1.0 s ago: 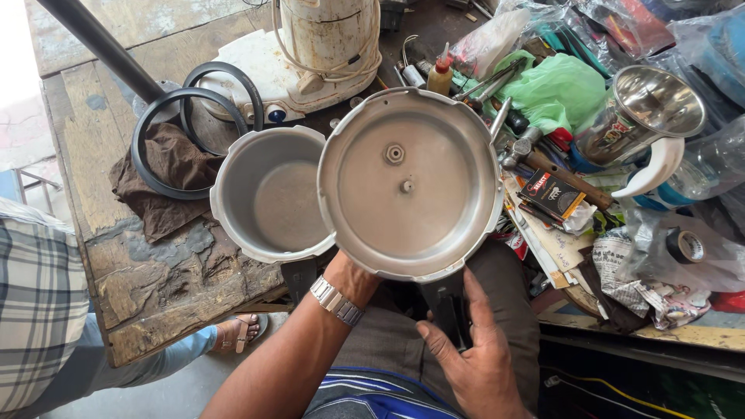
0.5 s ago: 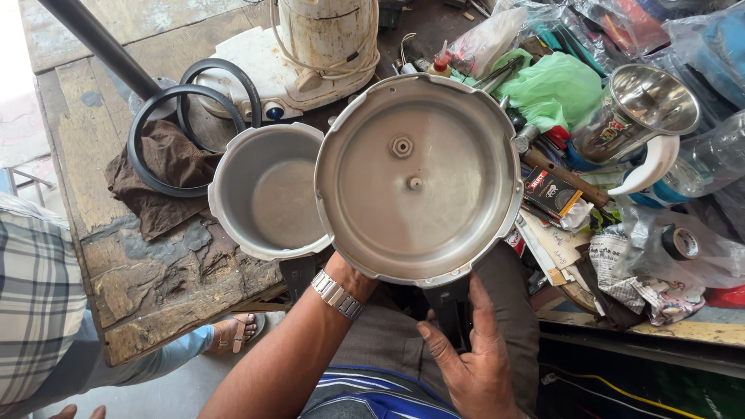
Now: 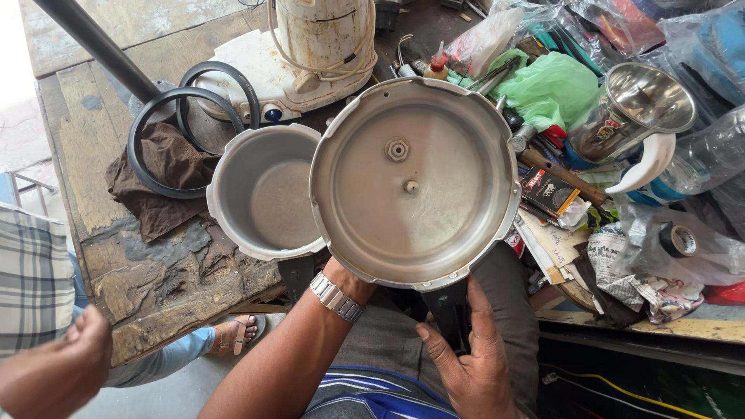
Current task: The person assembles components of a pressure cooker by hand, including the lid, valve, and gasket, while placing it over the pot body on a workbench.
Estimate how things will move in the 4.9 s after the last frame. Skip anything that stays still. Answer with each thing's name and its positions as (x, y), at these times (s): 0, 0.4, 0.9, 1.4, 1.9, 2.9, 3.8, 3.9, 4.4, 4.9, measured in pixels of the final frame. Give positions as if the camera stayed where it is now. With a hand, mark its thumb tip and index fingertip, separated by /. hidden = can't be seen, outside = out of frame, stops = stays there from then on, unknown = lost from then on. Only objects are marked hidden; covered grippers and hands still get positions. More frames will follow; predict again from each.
steel pressure cooker lid with black handle: (414, 185) (434, 192) (434, 207) (430, 214) (424, 279) (401, 217) (404, 219) (405, 225) (393, 209) (390, 208)
left hand: (374, 184)/(401, 182) (324, 133)/(377, 138) (363, 146)/(393, 153) (368, 164)/(393, 168) (379, 225)/(391, 221) (375, 164)/(390, 158) (371, 164)/(386, 158) (373, 168)/(389, 162) (361, 150)/(376, 142) (358, 151)/(375, 141)
right hand: (424, 331)/(466, 275) (444, 330)/(488, 278) (454, 336)/(492, 281) (459, 343)/(491, 287) (515, 314)/(522, 279) (423, 124)/(420, 116) (407, 125)/(416, 121) (405, 130)/(415, 124) (406, 135)/(420, 123) (403, 141)/(424, 131)

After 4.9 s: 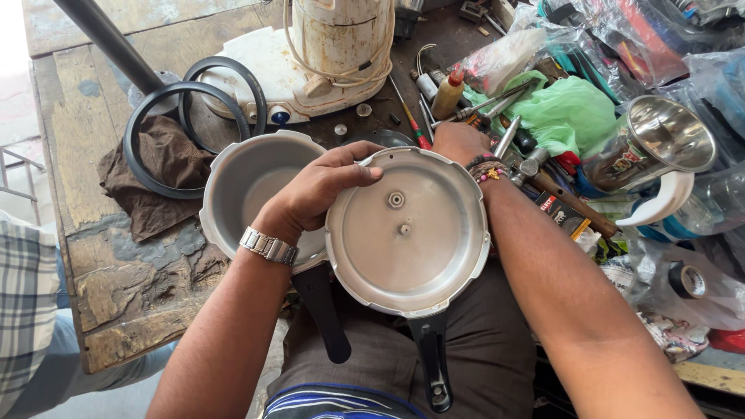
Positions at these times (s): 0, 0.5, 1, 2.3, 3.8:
steel pressure cooker lid with black handle: (406, 232) (406, 231) (403, 250) (399, 274) (408, 275)
red and green screwdriver: (414, 123) (424, 121) (484, 179) (478, 230) (556, 211)
left hand: (378, 171)/(395, 160) (375, 171)/(392, 159) (379, 203)/(407, 179) (371, 236)/(410, 204) (391, 231)/(425, 198)
right hand: (420, 155)/(441, 146) (429, 148)/(454, 146) (503, 205)/(505, 190) (476, 234)/(487, 222) (563, 201)/(613, 183)

